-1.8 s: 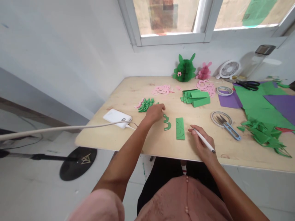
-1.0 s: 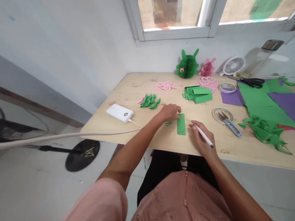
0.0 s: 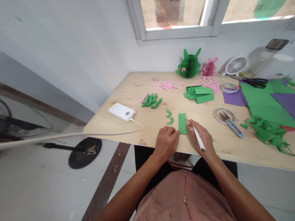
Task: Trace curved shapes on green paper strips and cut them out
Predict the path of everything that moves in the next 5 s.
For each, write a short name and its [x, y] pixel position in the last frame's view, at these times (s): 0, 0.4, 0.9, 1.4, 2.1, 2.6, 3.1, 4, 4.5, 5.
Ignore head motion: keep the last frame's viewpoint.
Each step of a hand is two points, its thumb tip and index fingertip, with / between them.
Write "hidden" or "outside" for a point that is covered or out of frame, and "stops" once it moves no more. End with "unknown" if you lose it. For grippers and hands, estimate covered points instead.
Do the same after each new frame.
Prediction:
green paper strip with traced curves: [183, 123] [183, 123] [183, 123] [183, 123] [183, 123] [183, 123] [181, 124] [181, 108] [182, 95] [179, 90]
white pen: [198, 136] [196, 136] [187, 115] [175, 108] [164, 100] stops
left hand: [177, 136]/[180, 134] [177, 137]/[179, 135] [176, 138]/[179, 135] [176, 138]/[179, 134] [176, 137]/[179, 135] [177, 138]/[179, 136] [176, 138]/[179, 137] [181, 107]/[177, 110] [181, 97]/[174, 100] [179, 93]/[176, 96]
right hand: [190, 129]/[187, 122] [190, 129]/[186, 122] [184, 111]/[179, 108] [172, 103]/[164, 104] [184, 117]/[185, 116] [184, 113]/[185, 114] [184, 117]/[184, 116] [192, 101]/[191, 100] [227, 123]/[230, 122] [226, 123]/[227, 123]

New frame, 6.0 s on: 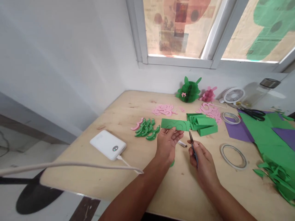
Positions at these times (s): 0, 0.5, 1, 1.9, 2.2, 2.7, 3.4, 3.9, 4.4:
green paper strip with traced curves: [176, 125] [185, 130] [185, 132] [179, 129] [180, 130] stops
blue-handled thread snips: [194, 147] [206, 141] [206, 139] [192, 146] stops
left hand: [177, 127]/[173, 129] [188, 134]/[182, 134] [192, 135]/[190, 139] [186, 132]/[185, 134] [187, 132]/[187, 135] stops
right hand: [193, 141]/[188, 143] [197, 138]/[198, 143] [200, 138]/[198, 141] [192, 142]/[190, 154] stops

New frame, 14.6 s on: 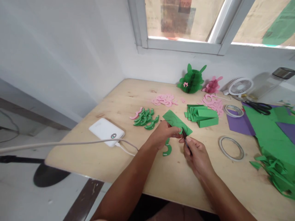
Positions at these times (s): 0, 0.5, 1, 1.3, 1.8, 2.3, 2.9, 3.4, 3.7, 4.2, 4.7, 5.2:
green paper strip with traced curves: [177, 123] [177, 123] [180, 121] [183, 120] stops

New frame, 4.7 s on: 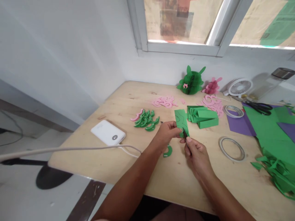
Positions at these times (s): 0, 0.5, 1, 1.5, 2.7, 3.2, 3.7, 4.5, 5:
left hand: [184, 131]/[183, 131] [184, 131]/[182, 131] [185, 131]/[182, 131] [185, 129]/[177, 131] [184, 130]/[177, 132] [184, 130]/[176, 132] [186, 130]/[179, 132] stops

